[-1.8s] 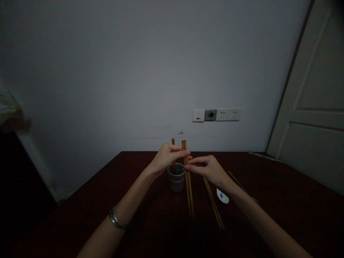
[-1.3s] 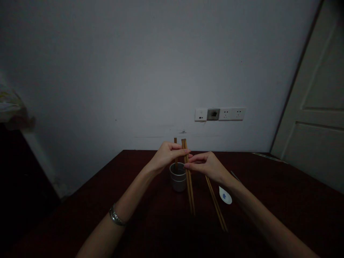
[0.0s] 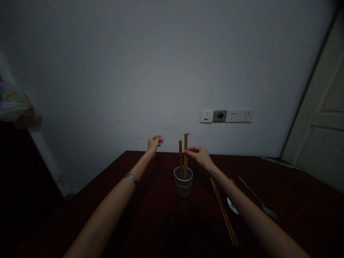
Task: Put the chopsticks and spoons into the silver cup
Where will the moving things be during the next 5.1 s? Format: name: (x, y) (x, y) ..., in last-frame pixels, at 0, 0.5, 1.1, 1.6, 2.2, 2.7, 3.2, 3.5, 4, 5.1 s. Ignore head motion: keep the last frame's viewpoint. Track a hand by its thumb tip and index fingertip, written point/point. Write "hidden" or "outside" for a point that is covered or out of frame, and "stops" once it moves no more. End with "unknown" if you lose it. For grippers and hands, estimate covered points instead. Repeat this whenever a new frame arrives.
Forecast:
left hand: (159, 139)/(161, 136) (161, 169)/(164, 170) (162, 169)/(165, 170) (162, 169)/(165, 171) (162, 170)/(165, 171) (162, 169)/(165, 171) (162, 170)/(165, 171) (162, 169)/(165, 171) (162, 169)/(165, 171) (209, 164)/(219, 164)
right hand: (185, 152)/(185, 151) (184, 158)/(185, 157) (183, 158)/(184, 158) (183, 158)/(184, 157) (183, 160)/(184, 159) (183, 160)/(183, 159) (183, 160)/(183, 160) (183, 161)/(183, 159) (186, 162)/(186, 159) (248, 214)/(240, 213)

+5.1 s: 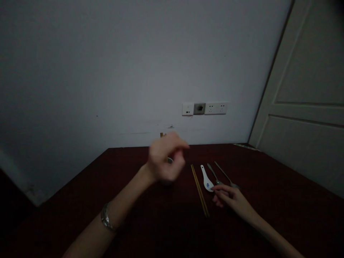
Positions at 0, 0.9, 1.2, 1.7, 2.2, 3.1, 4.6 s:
pair of wooden chopsticks: (200, 190) (200, 190) (200, 186) (201, 180) (203, 181) (192, 182) (190, 181)
left hand: (176, 150)/(185, 149) (209, 212)/(210, 212) (208, 213)/(206, 213) (214, 206)/(216, 204) (200, 160)/(205, 157) (186, 143)/(189, 136) (188, 145)/(187, 137)
right hand: (216, 191)/(211, 191) (219, 198)/(214, 199) (218, 198)/(214, 199) (218, 192)/(212, 192) (202, 172)/(194, 165) (185, 161)/(178, 161) (183, 160)/(178, 166)

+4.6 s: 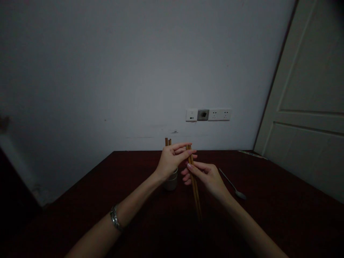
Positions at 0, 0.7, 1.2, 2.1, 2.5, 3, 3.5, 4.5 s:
pair of wooden chopsticks: (195, 186) (193, 190) (187, 190) (177, 137) (175, 143) (173, 148) (172, 155) (172, 163)
left hand: (193, 151)/(192, 143) (193, 165)/(193, 159) (190, 164)/(190, 158) (142, 163)/(145, 163) stops
right hand: (188, 165)/(183, 171) (191, 179)/(188, 173) (185, 175)/(183, 175) (174, 121)/(176, 122) (172, 127)/(173, 129) (170, 132)/(172, 133) (170, 139)/(171, 140) (171, 148)/(172, 150)

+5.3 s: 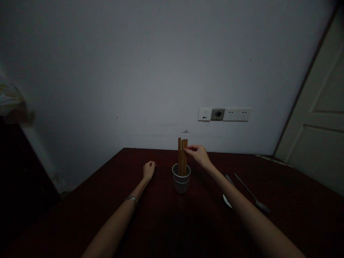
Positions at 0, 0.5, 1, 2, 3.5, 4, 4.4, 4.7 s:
white ceramic spoon with blue motif: (226, 200) (226, 200) (226, 200) (226, 200) (226, 200) (226, 200) (226, 200) (229, 192)
left hand: (154, 163)/(156, 164) (154, 163)/(156, 164) (154, 163)/(156, 164) (154, 163)/(156, 164) (127, 128)/(136, 128) (234, 183)/(239, 185) (227, 183)/(229, 185) (226, 184)/(225, 186)
right hand: (185, 149)/(185, 150) (185, 150)/(185, 150) (185, 150)/(185, 149) (184, 153)/(185, 151) (259, 221)/(251, 221) (258, 223)/(251, 221) stops

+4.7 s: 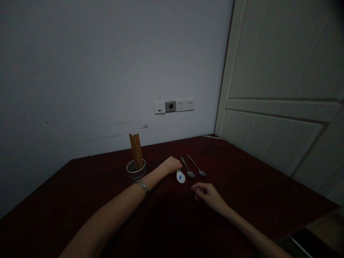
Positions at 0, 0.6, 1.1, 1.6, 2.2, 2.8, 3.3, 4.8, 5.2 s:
white ceramic spoon with blue motif: (180, 173) (181, 173) (176, 160) (172, 159) (164, 163) (153, 159) (129, 154) (129, 166) (129, 168)
left hand: (177, 168)/(178, 169) (177, 168)/(175, 170) (174, 165)/(172, 166) (172, 166)/(174, 166) (164, 170)/(165, 173) (152, 166)/(153, 169) (117, 153)/(119, 158) (137, 180)/(134, 168) (137, 180)/(134, 168)
right hand: (195, 190)/(191, 191) (195, 191)/(190, 191) (190, 179)/(187, 180) (175, 164)/(173, 163) (165, 168)/(165, 168) (154, 162)/(154, 164) (132, 155)/(132, 158) (133, 165)/(133, 168) (134, 168)/(133, 169)

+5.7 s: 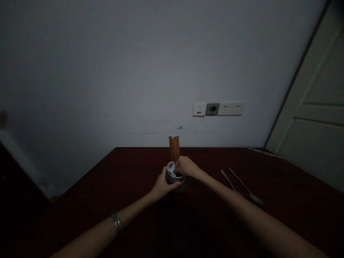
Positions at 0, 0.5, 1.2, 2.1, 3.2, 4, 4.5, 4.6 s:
shorter metal spoon: (231, 184) (231, 184) (231, 184) (231, 184) (231, 184) (246, 196) (252, 198) (256, 198)
left hand: (179, 184)/(173, 166) (180, 183)/(174, 168) (181, 184)/(175, 169) (180, 184)/(174, 168) (175, 200)/(167, 172) (171, 243)/(178, 251) (207, 233)/(215, 237) (213, 219)/(221, 220)
right hand: (176, 171)/(176, 173) (178, 174)/(177, 175) (179, 175)/(175, 173) (179, 172)/(176, 172) (236, 179)/(240, 183) (231, 183)/(236, 187) (227, 181)/(237, 187) (226, 180)/(237, 186)

